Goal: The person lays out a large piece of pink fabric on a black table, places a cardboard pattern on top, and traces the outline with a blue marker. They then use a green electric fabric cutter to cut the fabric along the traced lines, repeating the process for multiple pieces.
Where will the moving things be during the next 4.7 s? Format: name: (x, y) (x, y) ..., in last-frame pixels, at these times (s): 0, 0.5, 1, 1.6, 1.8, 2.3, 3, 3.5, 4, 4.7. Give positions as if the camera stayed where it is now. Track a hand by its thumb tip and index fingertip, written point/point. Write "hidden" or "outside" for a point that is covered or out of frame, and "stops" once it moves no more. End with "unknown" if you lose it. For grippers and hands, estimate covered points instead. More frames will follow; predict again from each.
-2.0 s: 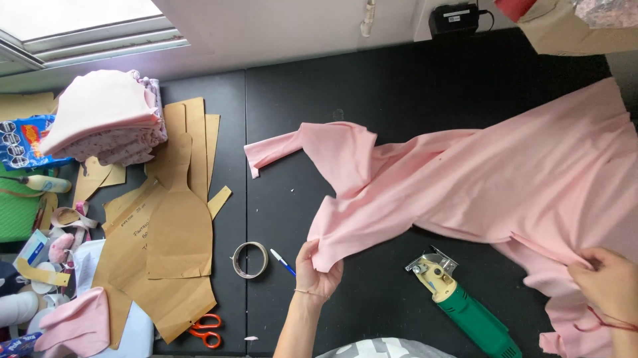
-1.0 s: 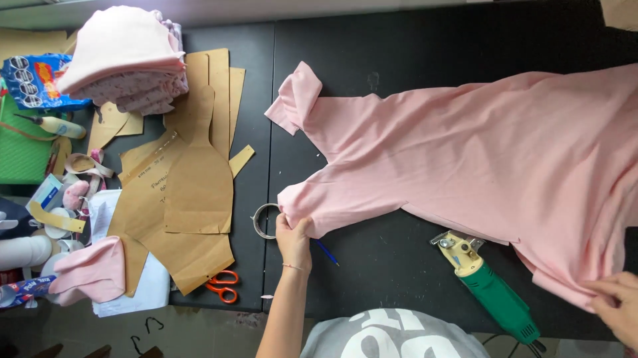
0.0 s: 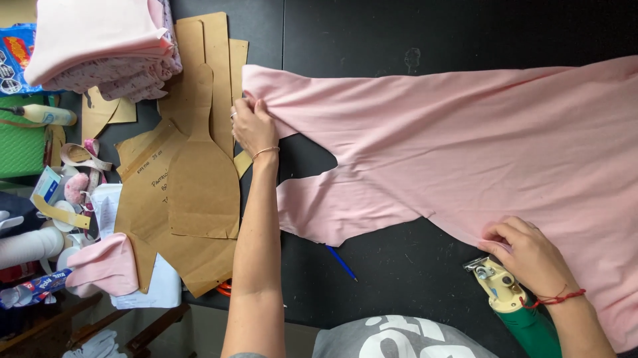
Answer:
large pink fabric: (478, 154) (499, 187) (499, 187) (509, 197) (500, 195) (497, 192) (499, 184) (496, 186) (495, 179) (512, 177)
green electric fabric cutter: (518, 313) (517, 300) (474, 331) (477, 326) stops
blue pen with white cap: (341, 262) (318, 256) (301, 251) (303, 279) stops
left hand: (258, 102)/(256, 109) (364, 259)/(356, 259) (330, 280)/(326, 282) (324, 232)/(320, 233) (299, 223)/(318, 222) (299, 205)/(310, 209) (310, 240)/(316, 238) (302, 253)/(306, 253) (310, 259)/(313, 257) (331, 256)/(325, 254)
right hand: (482, 246)/(488, 241) (496, 302)/(542, 292) outside/(484, 326) (531, 263)/(531, 261) (524, 258)/(527, 259) (547, 254)/(548, 256) (539, 262)/(539, 263) (531, 282)/(533, 283) (526, 285)/(531, 284) (566, 277)/(570, 280)

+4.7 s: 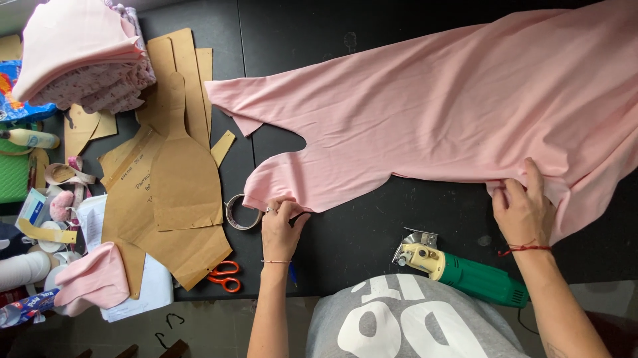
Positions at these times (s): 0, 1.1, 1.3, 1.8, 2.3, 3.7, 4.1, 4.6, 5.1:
large pink fabric: (439, 111) (439, 127) (445, 128) (436, 130) (421, 122) (449, 118) (412, 97) (382, 101) (375, 94)
left hand: (306, 215)/(299, 211) (273, 92)/(267, 84) (273, 81)/(271, 87) (248, 69)/(242, 74) (279, 65)/(289, 53) (449, 68)/(450, 37) (377, 131)/(360, 104) (303, 197)/(293, 197) (273, 175)/(258, 172)
right hand: (503, 188)/(506, 190) (529, 69)/(523, 64) (544, 26)/(537, 9) (592, 38)/(584, 37) (532, 63)/(540, 56) (531, 236)/(538, 216) (397, 124)/(399, 104) (360, 126)/(356, 112) (342, 146)/(338, 115)

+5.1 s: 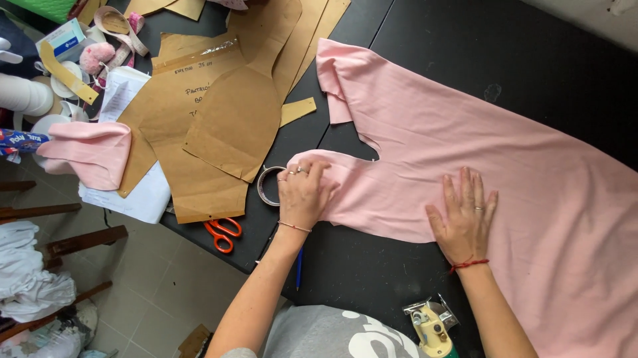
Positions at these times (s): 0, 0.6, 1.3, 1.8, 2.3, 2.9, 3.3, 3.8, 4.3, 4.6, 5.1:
large pink fabric: (488, 174) (502, 180) (528, 277) stops
blue pen with white cap: (299, 268) (299, 268) (299, 268) (299, 268) (299, 268) (306, 249) (367, 257) (609, 287) (605, 221) (608, 213) (607, 219)
labelled cardboard pants pattern: (184, 129) (184, 129) (184, 129) (184, 129) (186, 126) (205, 131) (9, 37) (464, 233) (487, 185) stops
left hand: (337, 183)/(325, 171) (481, 183)/(496, 170) (454, 143)/(464, 113) (377, 240)/(387, 213) (173, 203)/(156, 189) (183, 184)/(163, 176) (88, 213)/(69, 198) (399, 190)/(424, 184) (412, 170)/(406, 132) (406, 169)/(410, 154) (405, 169)/(409, 154)
right hand: (424, 203)/(443, 173) (507, 175)/(512, 161) (496, 162)/(515, 141) (452, 230)/(468, 212) (289, 258)/(307, 262) (297, 262)/(303, 266) (367, 279)/(353, 267) (567, 278)/(596, 267) (568, 215)/(584, 221) (569, 210)/(584, 216) (570, 216)/(590, 218)

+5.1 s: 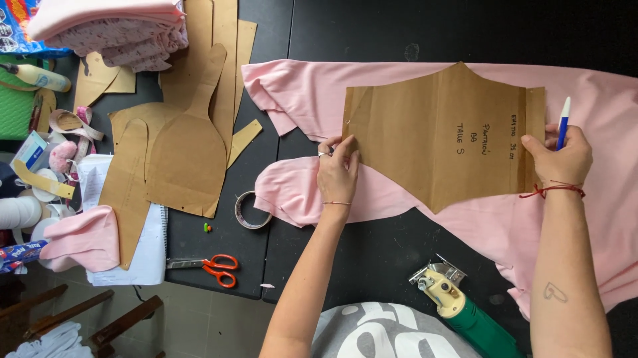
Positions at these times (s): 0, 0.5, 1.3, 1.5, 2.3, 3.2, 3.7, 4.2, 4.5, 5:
blue pen with white cap: (563, 127) (567, 128) (568, 127) (568, 127) (568, 129) (570, 130) (371, 117) (376, 59) (403, 62) (483, 59)
left hand: (354, 153)/(352, 138) (346, 155)/(334, 158) (352, 152)/(352, 154) (384, 154)/(393, 143) (425, 173)/(407, 134) (424, 174)/(405, 134) (420, 171)/(401, 143) (418, 169)/(400, 129) (417, 168)/(401, 128) (422, 168)/(407, 126)
right hand: (527, 137)/(545, 132) (525, 139)/(546, 133) (529, 138)/(548, 133) (530, 139)/(548, 133) (530, 141)/(548, 134) (530, 140)/(549, 134) (352, 128)/(350, 126) (350, 69)/(353, 71) (376, 60)/(378, 59) (464, 53)/(464, 52)

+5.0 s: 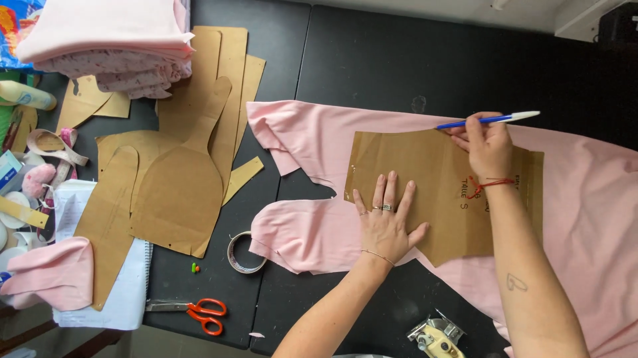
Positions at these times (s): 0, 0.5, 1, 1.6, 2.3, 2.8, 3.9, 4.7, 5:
green electric fabric cutter: (439, 341) (439, 341) (439, 341) (439, 341) (439, 341) (439, 341) (439, 341) (439, 341) outside
blue pen with white cap: (486, 120) (523, 138) (599, 169) (574, 198) (511, 270) (557, 251) (454, 265) (536, 329) (536, 329)
labelled cardboard pants pattern: (447, 194) (449, 191) (444, 191) (439, 182) (449, 185) (446, 186) (450, 189) (452, 191) (291, 138)
left hand: (426, 226)/(413, 183) (471, 196)/(477, 159) (489, 191)/(493, 165) (532, 230)/(550, 187) (470, 239)/(476, 236) (452, 259)/(472, 241) (349, 194)/(359, 194) (373, 184)/(356, 185) (218, 239)/(215, 235)
right hand: (472, 118)/(472, 116) (515, 127)/(510, 127) (585, 160)/(584, 157) (579, 191)/(585, 185) (500, 277)/(498, 270) (535, 259)/(535, 254) (432, 262)/(425, 253) outside outside

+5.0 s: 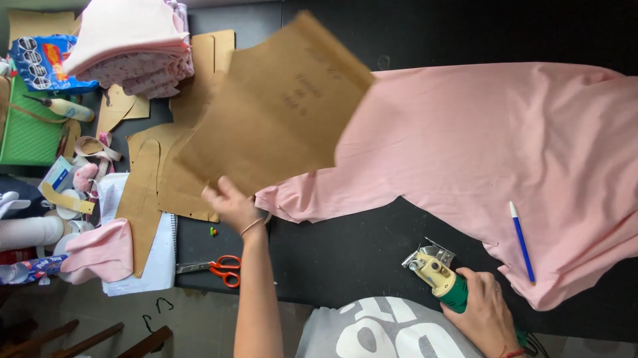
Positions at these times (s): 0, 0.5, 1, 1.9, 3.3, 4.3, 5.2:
large pink fabric: (459, 149) (459, 149) (459, 149) (388, 142) (343, 129) (364, 115) (364, 115)
green electric fabric cutter: (455, 293) (480, 292) (468, 257) (453, 214) (346, 201) (331, 138) hidden
labelled cardboard pants pattern: (277, 107) (200, 184) stops
small pink fabric scrap: hidden hidden hidden hidden hidden (275, 127) (145, 141)
left hand: (221, 182)/(219, 182) (269, 246)/(267, 254) (382, 201)/(387, 191) (374, 201)/(381, 194) (299, 167)/(299, 145) (295, 159)/(294, 156) (110, 160)/(115, 161)
right hand: (445, 308)/(459, 274) (457, 296)/(461, 274) (442, 262)/(459, 241) (426, 222)/(428, 195) (301, 198)/(334, 188) (284, 123)/(320, 125) unknown

